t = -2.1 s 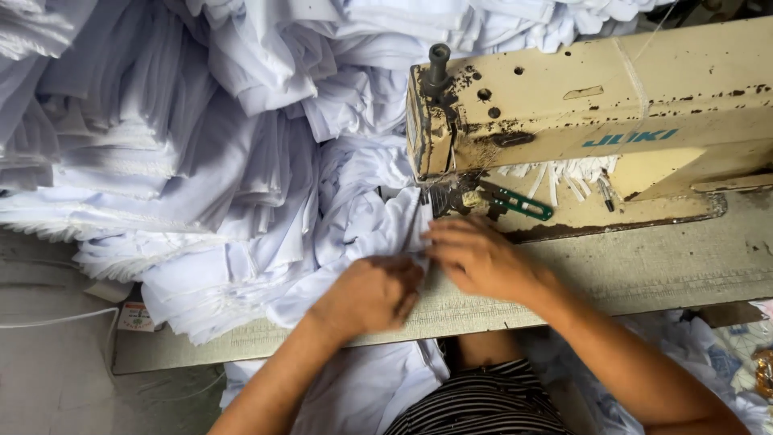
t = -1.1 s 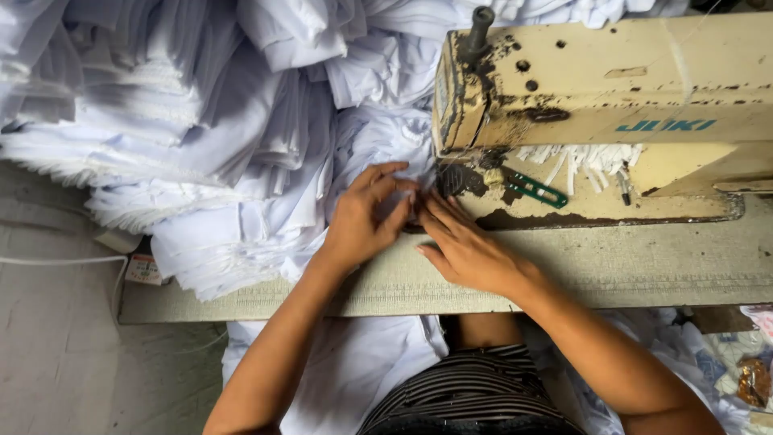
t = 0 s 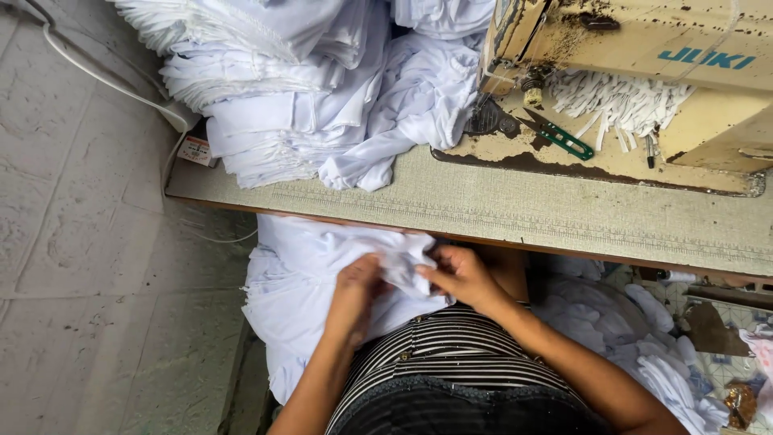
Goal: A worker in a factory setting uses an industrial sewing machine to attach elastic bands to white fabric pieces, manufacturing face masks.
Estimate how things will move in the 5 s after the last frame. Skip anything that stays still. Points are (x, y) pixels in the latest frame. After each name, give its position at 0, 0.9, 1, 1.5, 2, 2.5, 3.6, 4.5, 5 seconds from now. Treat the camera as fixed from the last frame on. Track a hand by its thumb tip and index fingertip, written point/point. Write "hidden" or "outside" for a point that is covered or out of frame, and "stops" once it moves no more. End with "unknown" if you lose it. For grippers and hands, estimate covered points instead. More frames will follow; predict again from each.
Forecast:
white fabric piece: (386, 272) (418, 293) (379, 279) (446, 278) (429, 250) (483, 213) (486, 178) (479, 177) (479, 177)
white elastic band: hidden hidden hidden hidden hidden hidden (631, 109) (440, 140) (461, 206)
left hand: (382, 254)/(389, 264) (366, 295)/(366, 264) (269, 241)/(270, 226) (529, 354)/(594, 301) (455, 254)/(472, 202) (474, 142)/(477, 143) (483, 132)/(490, 116) (325, 141)/(330, 136) (461, 181)/(469, 157)
right hand: (417, 271)/(423, 269) (475, 311)/(443, 279) (502, 308)/(472, 273) (487, 307)/(461, 284) (498, 289)/(492, 242) (509, 143)/(512, 148) (620, 120)/(618, 116) (556, 159)/(553, 150) (485, 181)/(481, 173)

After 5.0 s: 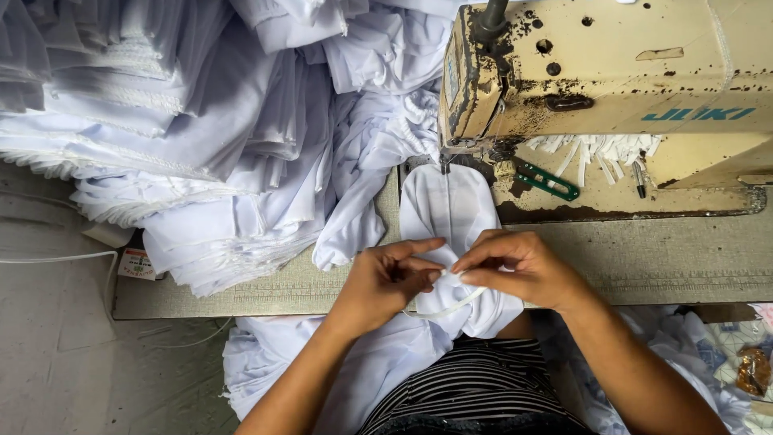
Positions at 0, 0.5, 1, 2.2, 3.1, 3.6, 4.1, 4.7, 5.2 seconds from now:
white fabric piece: (457, 248) (457, 248) (457, 248) (455, 250) (464, 256) (449, 256) (437, 262) (441, 264) (408, 233)
white elastic band: (441, 308) (433, 304) (444, 213) (444, 202) (457, 185) (464, 175) (446, 184) (454, 188) (461, 192)
green thread snips: (543, 180) (543, 180) (543, 180) (543, 180) (543, 180) (543, 180) (501, 176) (516, 174) (549, 174)
left hand: (436, 279)/(442, 244) (439, 260)/(449, 237) (437, 178)/(440, 175) (421, 176)/(433, 174) (484, 206)/(462, 159) (459, 201)/(459, 170) (447, 191)/(457, 181) (444, 236)/(450, 188) (343, 282)/(373, 240)
right hand: (464, 273)/(457, 264) (452, 264)/(445, 260) (452, 178)/(454, 180) (475, 179)/(451, 177) (748, 197)/(725, 183) (540, 187)/(544, 168) (488, 182)/(508, 169) (505, 183)/(514, 161) (467, 254)/(468, 237)

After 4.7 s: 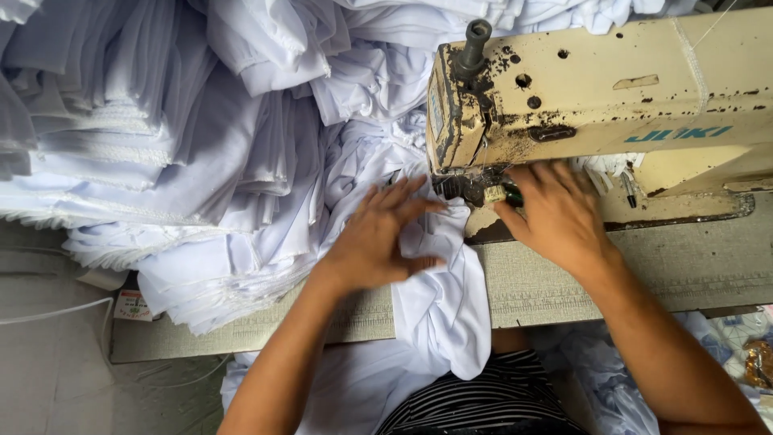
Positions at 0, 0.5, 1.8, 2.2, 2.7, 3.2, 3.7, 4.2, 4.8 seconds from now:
white fabric piece: (441, 290) (406, 260) (367, 268) (364, 252) (367, 246) (374, 260) (379, 271) (370, 253) (372, 238)
green thread snips: (510, 195) (542, 196) stops
left hand: (442, 264)/(445, 214) (344, 316)/(372, 272) (430, 269)/(448, 245) (423, 234)/(435, 215) (405, 253)/(405, 239) (441, 237)/(431, 236) (463, 363)/(463, 327) (436, 259)/(448, 247) (402, 256)/(400, 242)
right hand: (499, 205)/(507, 183) (466, 280)/(466, 263) (451, 329)/(442, 318) (455, 271)/(442, 267) (439, 255)/(429, 222) (454, 327)/(452, 319) (471, 323)/(453, 301) (460, 296)/(448, 292) (441, 253)/(428, 236)

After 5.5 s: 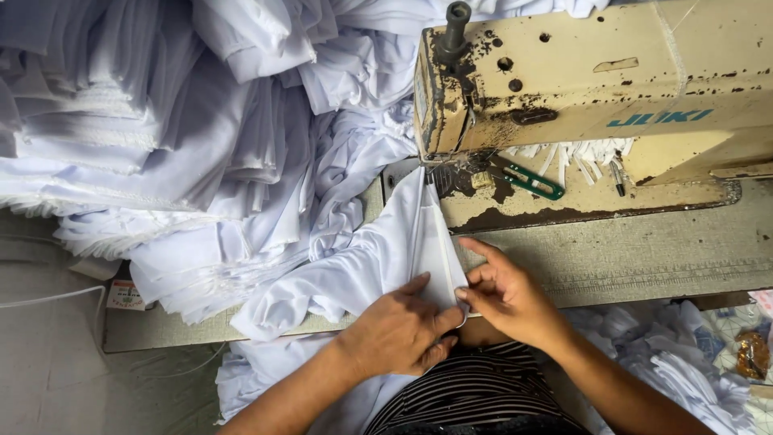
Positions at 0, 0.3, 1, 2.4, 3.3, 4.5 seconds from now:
white fabric piece: (374, 260) (373, 255) (361, 225) (370, 239) (367, 181) (345, 241)
left hand: (451, 343)/(454, 320) (455, 312)/(428, 311) (408, 221)/(416, 208) (421, 280)/(419, 263) (400, 185)/(400, 173) (311, 375)/(327, 380)
right hand: (461, 302)/(457, 252) (458, 319)/(451, 314) (446, 241)/(432, 235) (441, 249)/(432, 250) (408, 237)/(397, 214) (416, 365)/(418, 354)

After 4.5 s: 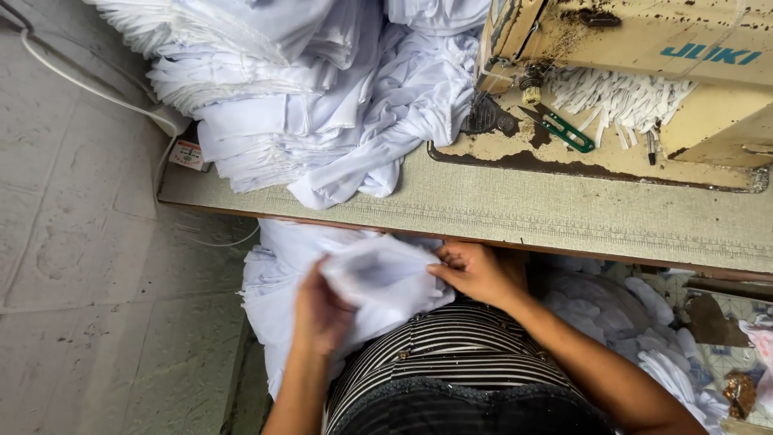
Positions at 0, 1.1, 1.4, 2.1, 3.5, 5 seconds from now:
white fabric piece: (393, 133) (393, 133) (393, 133) (393, 133) (400, 111) (402, 93)
white fabric piece: (377, 275) (270, 288) (405, 293) (440, 248) (482, 182) (482, 182)
white elastic band: hidden hidden hidden hidden (603, 115) (458, 170)
left hand: (333, 254)/(346, 262) (100, 297)/(116, 269) (496, 383)/(542, 318) (468, 262)/(476, 195) (464, 87)/(464, 50) (362, 174)/(365, 172)
right hand: (426, 270)/(430, 264) (425, 288)/(403, 258) (367, 287)/(362, 287) (499, 297)/(495, 246) (609, 103)/(620, 107) (585, 188)/(586, 171)

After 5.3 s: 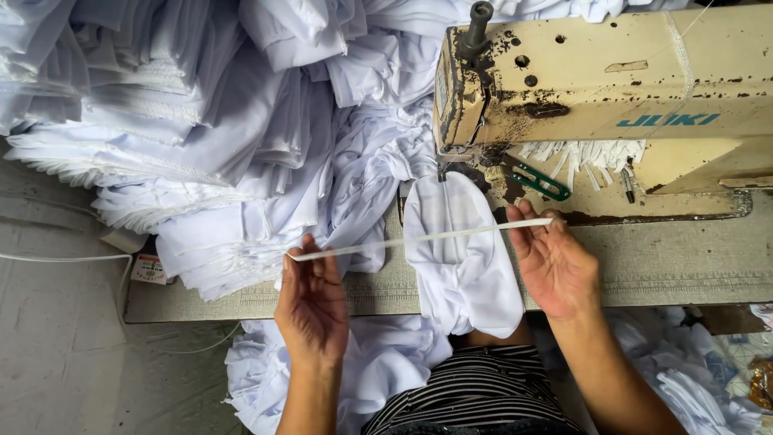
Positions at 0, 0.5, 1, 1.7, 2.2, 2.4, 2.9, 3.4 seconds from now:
white elastic band: (420, 238) (434, 307) (447, 259) (447, 189) (440, 215) (438, 209) (440, 207) (414, 167)
left hand: (290, 261)/(299, 252) (441, 279)/(446, 249) (448, 239)/(451, 224) (433, 194)/(432, 186) (420, 199)/(437, 195) (419, 182)/(431, 179) (423, 178)/(432, 177) (477, 210)/(451, 166)
right hand: (552, 228)/(548, 220) (447, 288)/(446, 276) (459, 236)/(453, 233) (453, 190)/(461, 184) (474, 193)/(454, 197) (464, 180)/(443, 182) (474, 181)/(462, 175) (726, 187)/(711, 184)

